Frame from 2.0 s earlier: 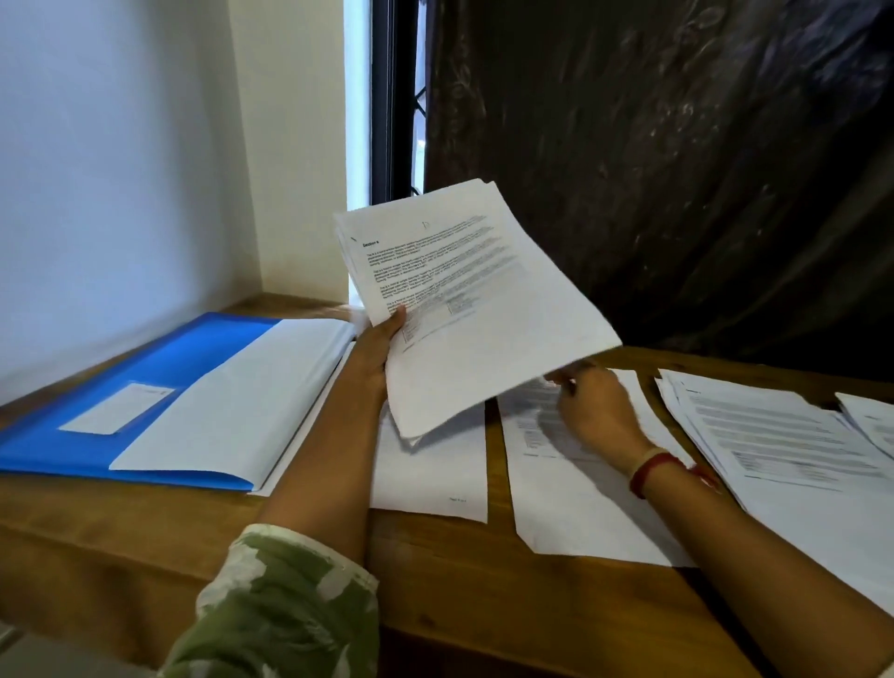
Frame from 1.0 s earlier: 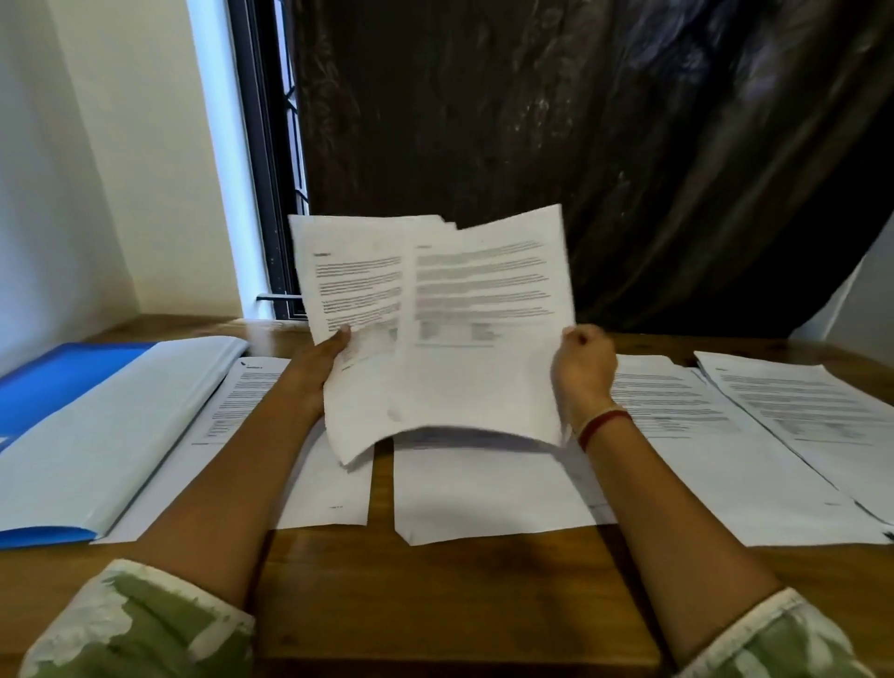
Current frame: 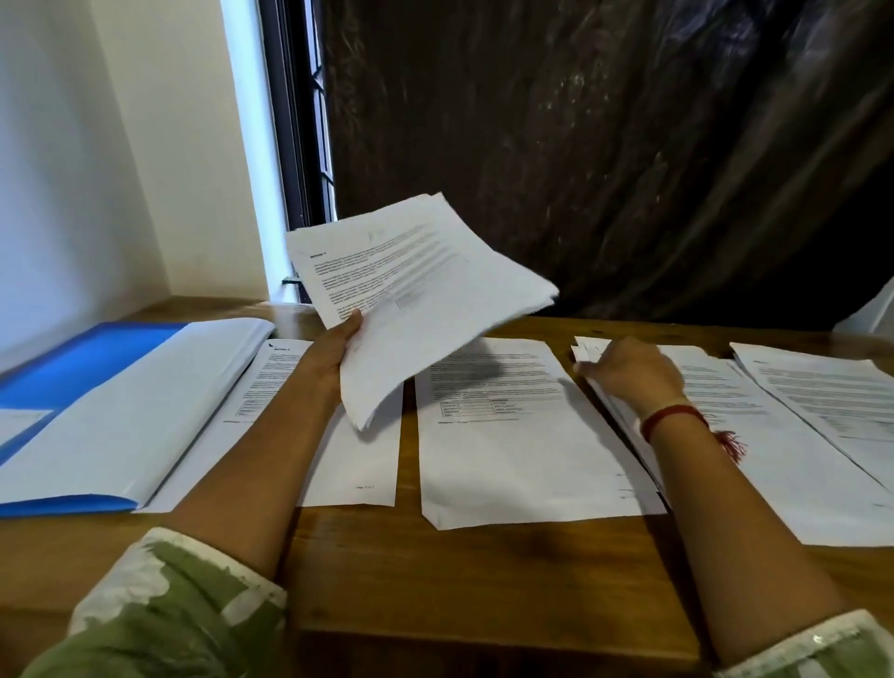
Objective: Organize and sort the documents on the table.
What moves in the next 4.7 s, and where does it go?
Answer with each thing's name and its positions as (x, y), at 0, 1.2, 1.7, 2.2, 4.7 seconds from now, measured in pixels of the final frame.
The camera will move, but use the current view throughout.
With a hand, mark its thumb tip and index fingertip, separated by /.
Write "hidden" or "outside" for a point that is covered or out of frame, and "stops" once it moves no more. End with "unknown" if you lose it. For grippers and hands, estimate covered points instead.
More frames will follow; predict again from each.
bundle of printed papers: (412, 294) hidden hidden (326, 265) (331, 272)
printed sheet: (412, 294) (576, 297) (351, 359) (334, 417) hidden
printed sheet: hidden hidden hidden (320, 265) (329, 416)
right hand: (581, 357)/(610, 371) (593, 347)/(601, 327) (431, 364)/(408, 355) (395, 365)/(417, 376) (369, 386)/(388, 374)

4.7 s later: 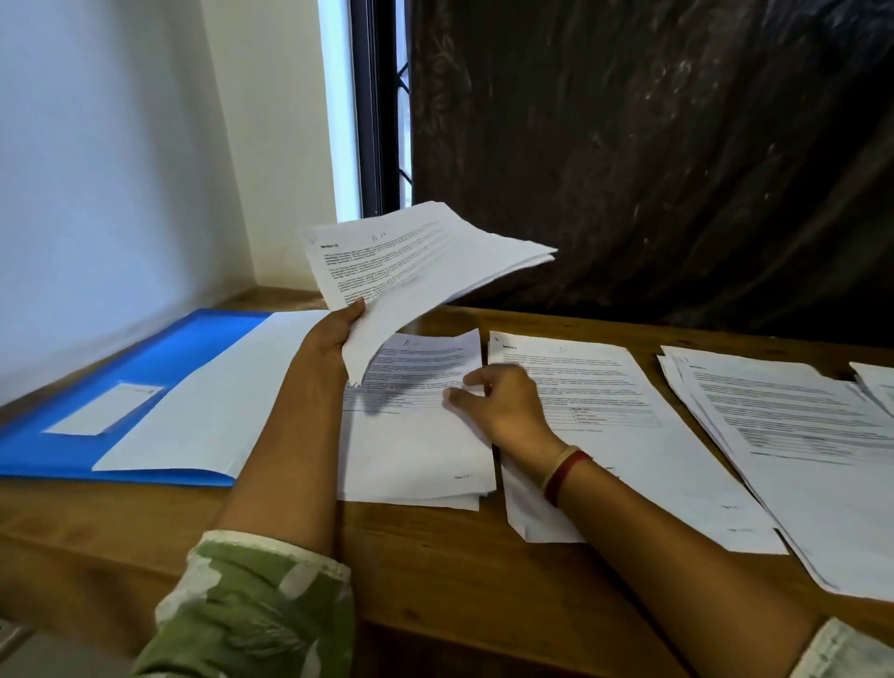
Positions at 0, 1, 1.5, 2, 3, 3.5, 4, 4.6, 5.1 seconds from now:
bundle of printed papers: (412, 268) (398, 305) (392, 283) (387, 261) (406, 301) (390, 278) (374, 255) (444, 314) (467, 325)
printed sheet: (412, 412) (413, 452) (413, 452) hidden hidden hidden hidden hidden hidden
printed sheet: (412, 268) (504, 314) (451, 331) (412, 392) (422, 448) (422, 448) hidden hidden hidden
printed sheet: hidden hidden hidden (386, 261) (513, 320) (506, 335) (410, 399) (428, 409) (428, 409)
printed sheet: hidden hidden hidden hidden hidden hidden (373, 255) (444, 314) (467, 325)
left hand: (366, 304)/(372, 305) (405, 310)/(416, 311) unknown
right hand: (447, 384)/(465, 373) (600, 323)/(590, 328) (539, 355)/(520, 342) (451, 397)/(469, 372) (590, 341)/(582, 346) (555, 355)/(550, 345) (472, 392)/(470, 370) (578, 325)/(554, 342) (545, 346)/(548, 356)

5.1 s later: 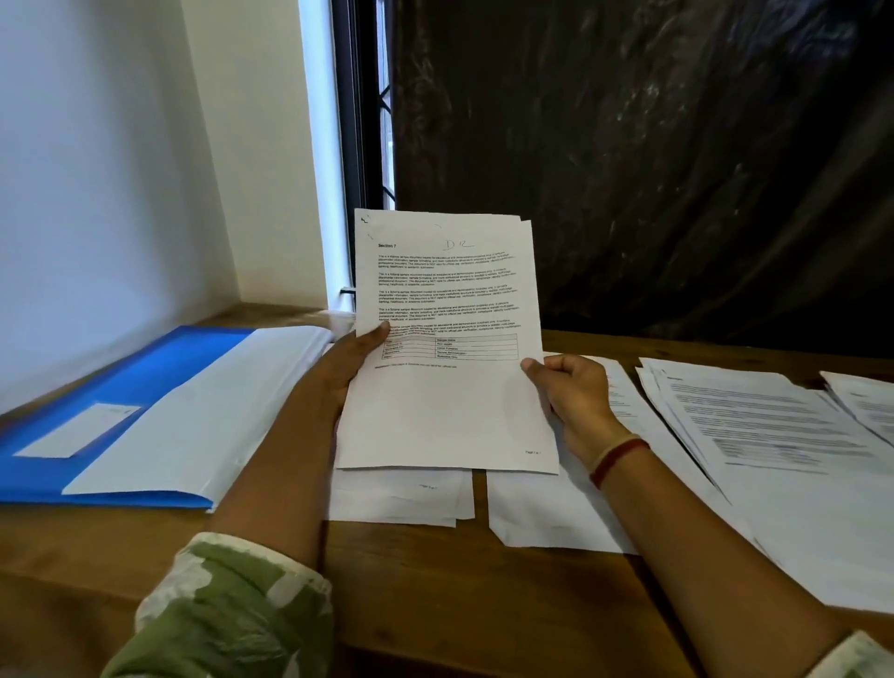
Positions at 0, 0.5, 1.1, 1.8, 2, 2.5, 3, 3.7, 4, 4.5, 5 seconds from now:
bundle of printed papers: (447, 340) (396, 285) (432, 296) (499, 344) (415, 343) (399, 296) (404, 294) (624, 313) (611, 421) (597, 437) (597, 437)
printed sheet: (447, 340) (654, 247) (589, 408) (575, 506) (575, 506) (575, 506) hidden hidden hidden hidden hidden
printed title sheet: hidden (396, 285) (433, 296) (499, 344) (519, 347) (678, 307) (596, 450) (596, 450) (596, 450) hidden hidden
left hand: (392, 328)/(404, 325) (365, 306)/(383, 314) (386, 311)/(401, 312) (437, 324)/(448, 322) (442, 328)/(450, 324) (373, 330)/(383, 323) (377, 322)/(391, 323) (463, 307)/(486, 325) (430, 311)/(434, 326) (432, 330)/(426, 334) (457, 356)/(455, 360)
right hand: (524, 360)/(527, 370) (671, 356)/(664, 342) (660, 420)/(676, 421) (558, 353)/(568, 364) (576, 348)/(583, 370) (695, 372)/(676, 381) (670, 384)/(710, 398) (675, 356)/(670, 363) (680, 414)/(697, 424) (689, 422)/(720, 415) (590, 369)/(608, 361)

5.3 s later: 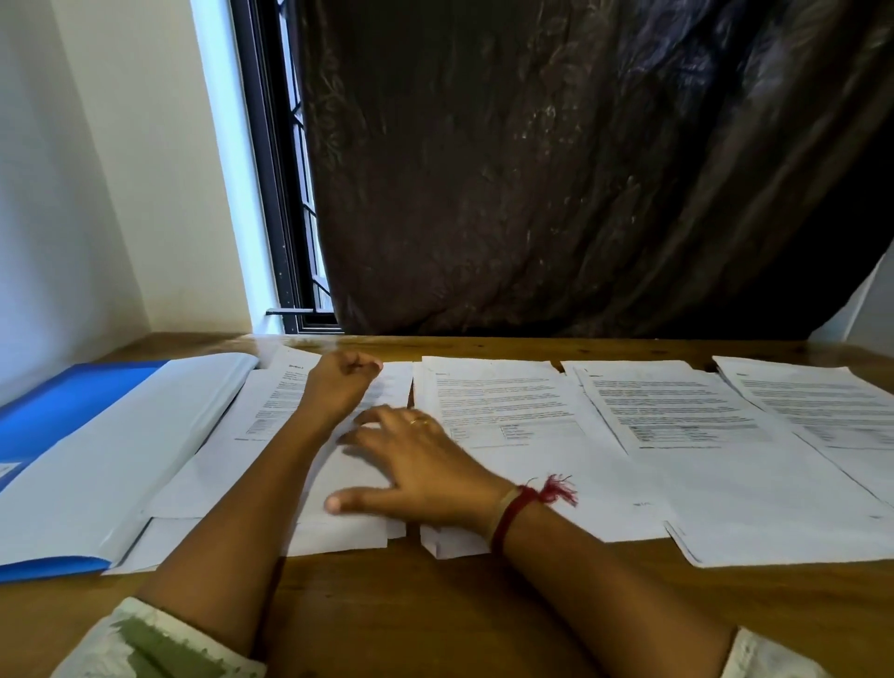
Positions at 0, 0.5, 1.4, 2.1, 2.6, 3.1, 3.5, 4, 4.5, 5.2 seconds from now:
printed sheet: (265, 433) (312, 438) (296, 434) (365, 301) (477, 339) (465, 350) (461, 337) (484, 295) (477, 338) (472, 425)
stack of printed papers: (314, 468) (304, 454) (284, 443) (361, 323) (473, 353) (465, 367) (460, 347) (483, 293) (476, 338) (471, 426)
left hand: (377, 358)/(379, 364) (315, 389)/(295, 383) (282, 417)/(280, 397) (303, 330)/(319, 315) (420, 350)/(423, 333) (402, 348)/(413, 341) (402, 345)/(407, 341) (399, 289)/(393, 265) (397, 317)/(405, 295) (411, 390)/(413, 371)
right hand: (325, 496)/(334, 431) (307, 529)/(311, 474) (309, 529)/(313, 472) (475, 311)/(452, 334) (539, 378)/(533, 359) (531, 349)/(525, 326) (528, 330)/(522, 303) (539, 298)/(566, 264) (554, 304)/(546, 290) (531, 370)/(553, 359)

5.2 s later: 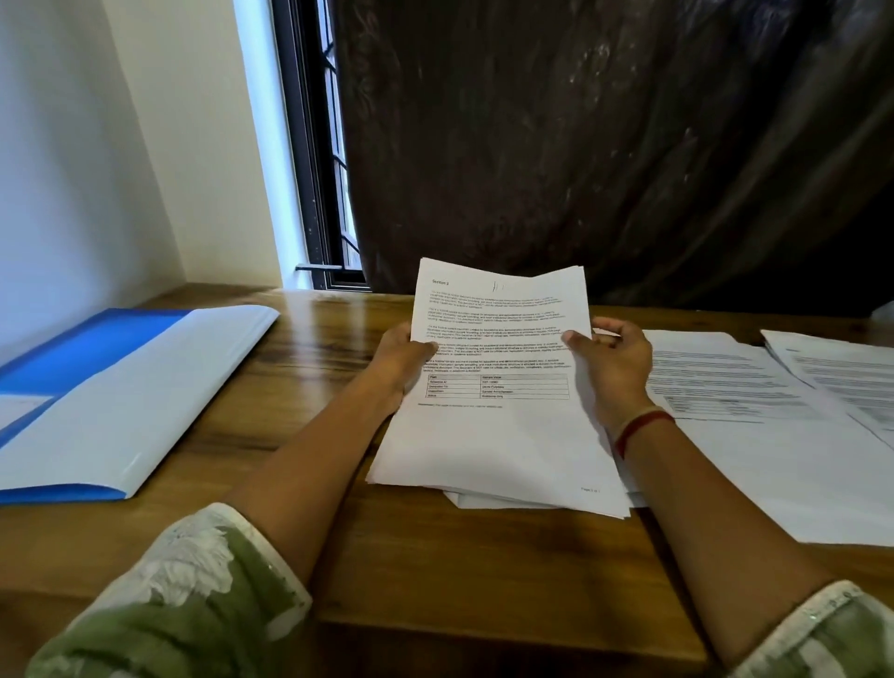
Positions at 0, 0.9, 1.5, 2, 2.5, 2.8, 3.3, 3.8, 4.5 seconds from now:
printed sheet: (500, 384) (508, 383) (504, 394) (495, 408) (505, 397) (504, 400) (503, 444) hidden hidden
stack of printed papers: (500, 384) (501, 383) (504, 394) (499, 396) (505, 397) (504, 400) (503, 430) (511, 409) (503, 407)
printed sheet: hidden hidden hidden hidden (602, 292) (614, 203) (554, 252) (511, 405) (503, 414)
left hand: (438, 348)/(440, 330) (418, 346)/(423, 313) (433, 355)/(439, 329) (432, 349)/(436, 335) (433, 354)/(442, 340) (433, 352)/(441, 345) (427, 342)/(432, 344) (415, 337)/(427, 345) (438, 340)/(441, 321)
right hand: (564, 334)/(588, 323) (592, 326)/(579, 320) (575, 344)/(566, 335) (578, 335)/(583, 325) (643, 291)/(640, 292) (674, 93)/(673, 93) (657, 188)/(652, 177) (584, 346)/(583, 344) (578, 331)/(583, 323)

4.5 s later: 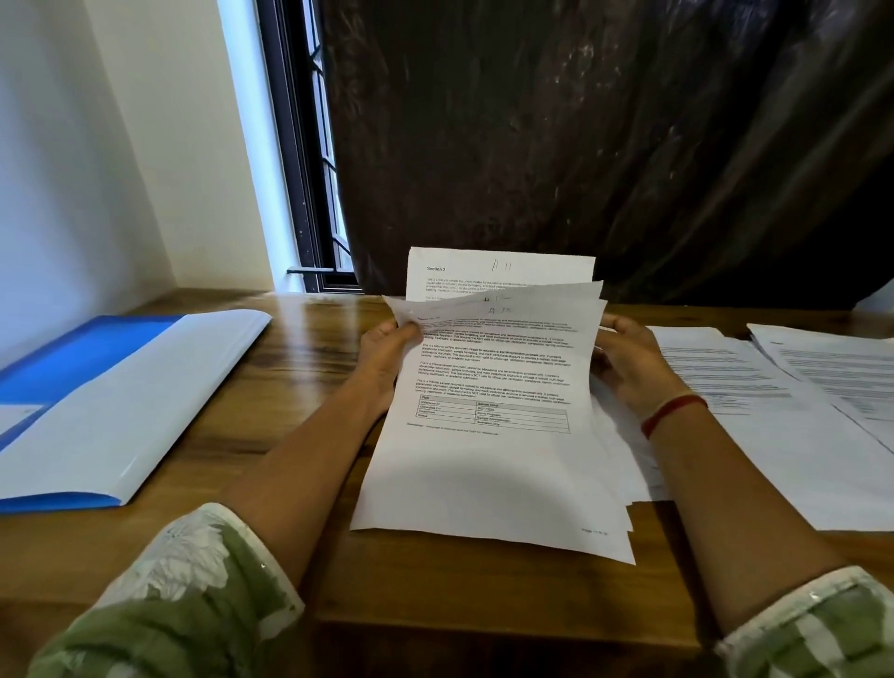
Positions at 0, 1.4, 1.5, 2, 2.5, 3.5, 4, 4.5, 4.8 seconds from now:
stack of printed papers: (496, 405) (490, 415) (490, 415) (493, 421) (496, 420) (508, 432) (506, 423) (505, 426) (503, 419)
printed sheet: (496, 412) (490, 415) (490, 415) (493, 421) (496, 420) (508, 432) (506, 423) (505, 426) (503, 419)
printed sheet: hidden (582, 311) (592, 299) (571, 179) (589, 172) (563, 189) (609, 191) (562, 227) (570, 273)
left hand: (430, 340)/(433, 322) (421, 334)/(408, 315) (417, 337)/(419, 321) (421, 342)/(423, 309) (429, 340)/(430, 328) (437, 362)/(443, 355) (439, 360)/(442, 352) (433, 360)/(437, 351) (435, 354)/(436, 346)
right hand: (568, 329)/(573, 320) (611, 325)/(617, 312) (637, 305)/(649, 280) (675, 144)/(676, 140) (635, 222)/(649, 202) (623, 205)/(629, 176) (709, 189)/(697, 178) (619, 247)/(616, 221) (636, 267)/(630, 243)

